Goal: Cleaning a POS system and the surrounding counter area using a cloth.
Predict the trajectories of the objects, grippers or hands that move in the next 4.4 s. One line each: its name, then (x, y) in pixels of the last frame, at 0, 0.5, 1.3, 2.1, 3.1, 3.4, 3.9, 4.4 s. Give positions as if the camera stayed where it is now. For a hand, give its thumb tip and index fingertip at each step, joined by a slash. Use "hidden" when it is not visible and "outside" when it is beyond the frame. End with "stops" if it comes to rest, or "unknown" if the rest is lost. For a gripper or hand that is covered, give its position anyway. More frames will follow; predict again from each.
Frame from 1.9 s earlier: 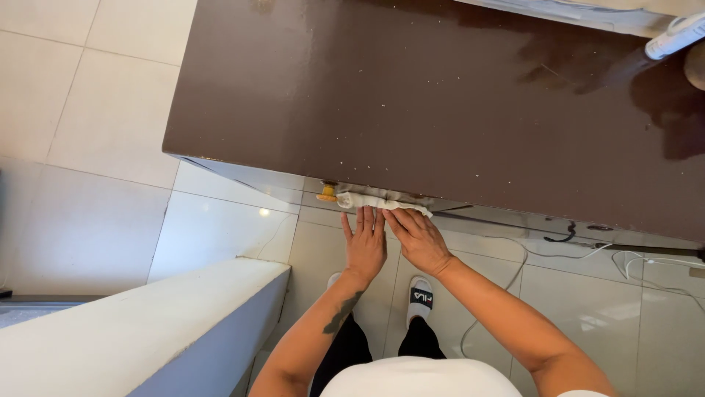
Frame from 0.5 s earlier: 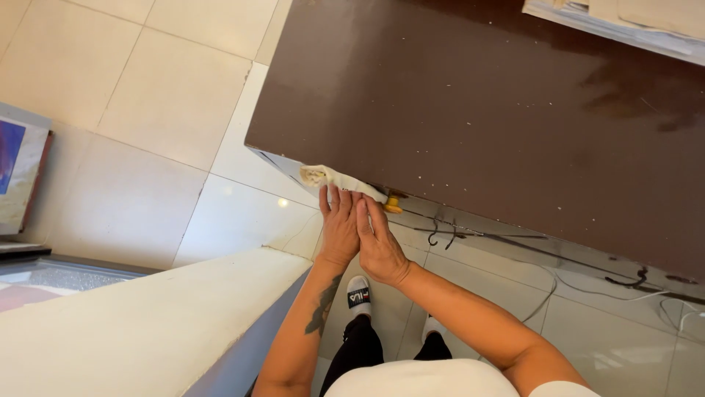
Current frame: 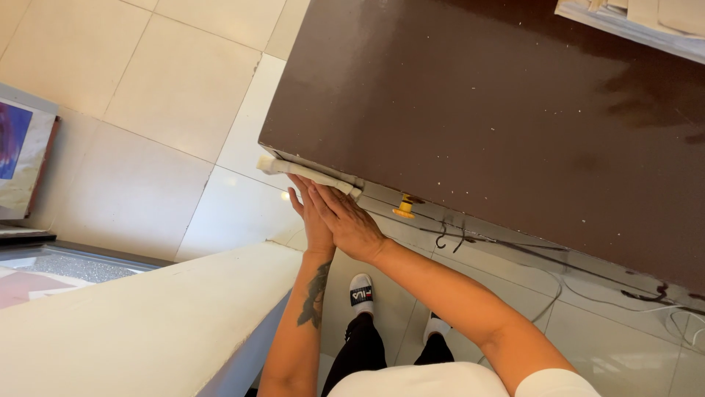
white cleaning cloth: (307, 174) (431, 207) (528, 216) (532, 232) (561, 242) (661, 277) (626, 255) (586, 251)
left hand: (330, 195)/(319, 174) (435, 244)/(434, 213) (521, 250)/(540, 228) (526, 262)/(539, 237) (566, 267)/(594, 257) (616, 286)/(648, 279) (566, 264)/(599, 249) (552, 271)/(577, 253)
right hand: (335, 213)/(308, 190) (449, 244)/(430, 219) (550, 266)/(555, 238) (563, 273)/(566, 249) (570, 247)/(570, 247) (645, 295)/(658, 279) (645, 297)/(643, 273) (599, 287)/(601, 265)

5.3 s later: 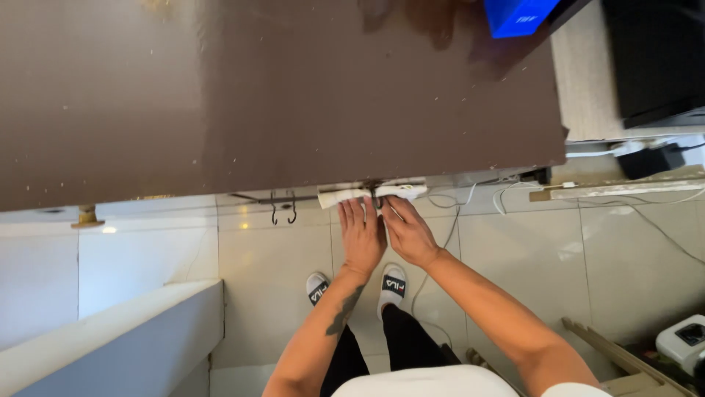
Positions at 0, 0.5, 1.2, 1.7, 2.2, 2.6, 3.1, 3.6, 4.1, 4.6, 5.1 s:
white cleaning cloth: (369, 194) (419, 191) (376, 205) (271, 207) (370, 209) (384, 209) (286, 212) (279, 214) (342, 228) (329, 218) (253, 220)
left hand: (380, 219)/(368, 196) (413, 217)/(411, 195) (367, 224)/(379, 208) (285, 222)/(275, 206) (377, 230)/(376, 212) (378, 233)/(385, 212) (298, 235)/(294, 215) (293, 237)/(288, 217) (361, 238)/(363, 221) (340, 234)/(345, 218) (273, 238)/(269, 221)
right hand: (386, 216)/(378, 200) (438, 210)/(429, 193) (386, 225)/(384, 208) (278, 228)/(273, 215) (382, 223)/(377, 215) (393, 224)/(388, 217) (294, 225)/(290, 221) (285, 226)/(283, 220) (367, 225)/(368, 228) (345, 225)/(346, 224) (259, 236)/(254, 230)

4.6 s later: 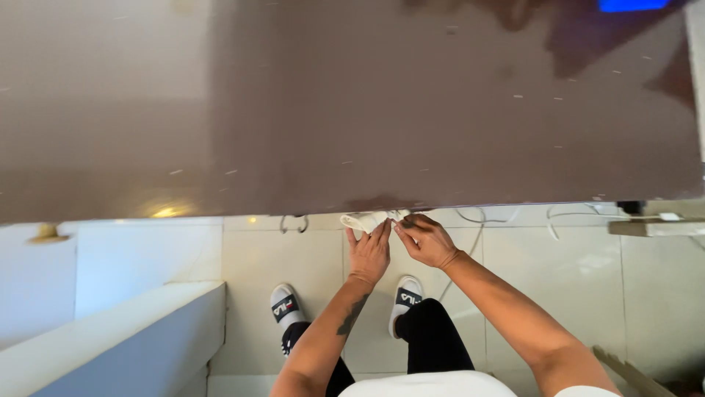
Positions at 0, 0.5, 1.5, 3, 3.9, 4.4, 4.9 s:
white cleaning cloth: (372, 219) (287, 223) (126, 243) (296, 217) (375, 214) (379, 218) (385, 218)
left hand: (382, 238)/(389, 219) (306, 243)/(302, 224) (181, 251)/(150, 238) (333, 230)/(312, 213) (397, 234)/(386, 211) (391, 240)/(387, 217) (399, 246)/(393, 218)
right hand: (396, 229)/(396, 227) (299, 242)/(292, 236) (154, 264)/(139, 248) (322, 236)/(307, 225) (414, 228)/(403, 222) (410, 232)/(398, 228) (417, 233)/(406, 225)

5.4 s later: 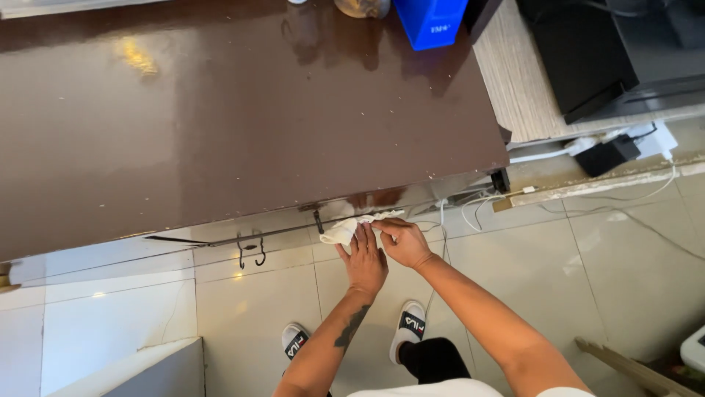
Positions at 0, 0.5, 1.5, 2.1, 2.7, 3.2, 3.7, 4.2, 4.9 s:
white cleaning cloth: (356, 224) (377, 219) (371, 224) (362, 226) (357, 238) (349, 241) (337, 244) (326, 247) (322, 252)
left hand: (379, 253)/(367, 225) (388, 249)/(385, 221) (382, 252)/(382, 224) (369, 250)/(375, 225) (358, 263)/(364, 246) (355, 267)/(358, 242) (346, 264)/(349, 244) (343, 260)/(341, 241) (343, 269)/(335, 246)
right hand: (386, 230)/(373, 227) (401, 226)/(390, 222) (398, 230)/(387, 228) (388, 230)/(378, 228) (374, 240)/(368, 241) (367, 243)/(360, 244) (361, 245)/(352, 249) (352, 248)/(345, 249) (347, 253)/(338, 254)

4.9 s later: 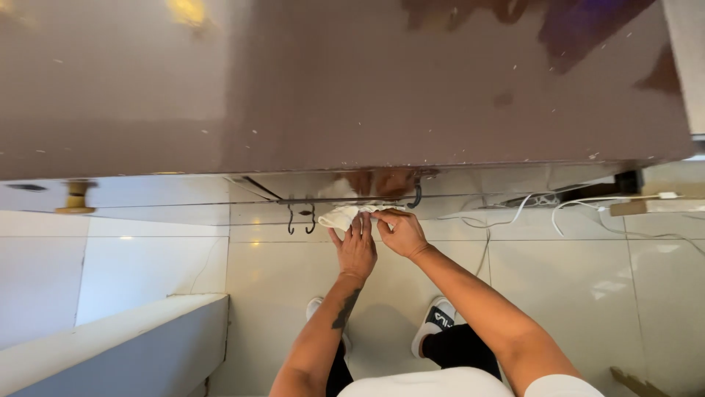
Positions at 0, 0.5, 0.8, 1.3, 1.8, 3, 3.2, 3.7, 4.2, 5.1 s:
white cleaning cloth: (354, 214) (343, 216) (341, 210) (349, 217) (373, 216) (406, 235) (409, 235) (411, 234) (419, 243) (424, 242)
left hand: (369, 238)/(366, 212) (363, 233)/(359, 212) (364, 229)/(356, 208) (373, 242)/(361, 215) (399, 242)/(388, 216) (414, 262)/(417, 237) (417, 258)/(422, 234) (417, 252)/(423, 234) (420, 270)/(425, 246) (426, 268)/(434, 241)
right hand: (381, 219)/(372, 218) (375, 224)/(365, 221) (372, 218)/(362, 217) (383, 224)/(372, 221) (410, 225)/(400, 222) (435, 238)/(429, 239) (439, 238)/(433, 238) (439, 235)/(435, 235) (444, 244)/(440, 246) (460, 251)/(453, 252)

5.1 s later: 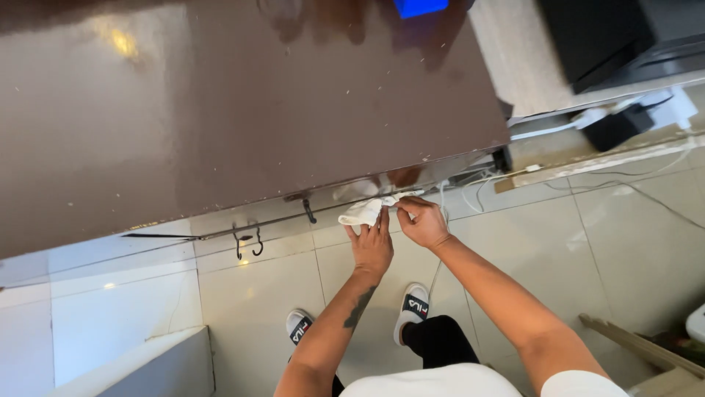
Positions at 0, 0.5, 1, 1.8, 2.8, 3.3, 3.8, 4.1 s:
white cleaning cloth: (372, 208) (362, 219) (336, 230) (297, 244) (306, 247) (332, 242) (340, 243) (351, 241)
left hand: (385, 235)/(385, 207) (371, 247)/(373, 218) (353, 255)/(347, 227) (327, 259)/(316, 238) (336, 262)/(325, 241) (355, 254)/(347, 234) (351, 272)/(351, 241) (365, 268)/(364, 239)
right hand: (402, 207)/(395, 209) (387, 218)/(383, 221) (362, 231)/(355, 231) (325, 246)/(318, 246) (338, 247)/(329, 247) (362, 244)/(353, 243) (367, 242)/(361, 242) (381, 241)/(373, 241)

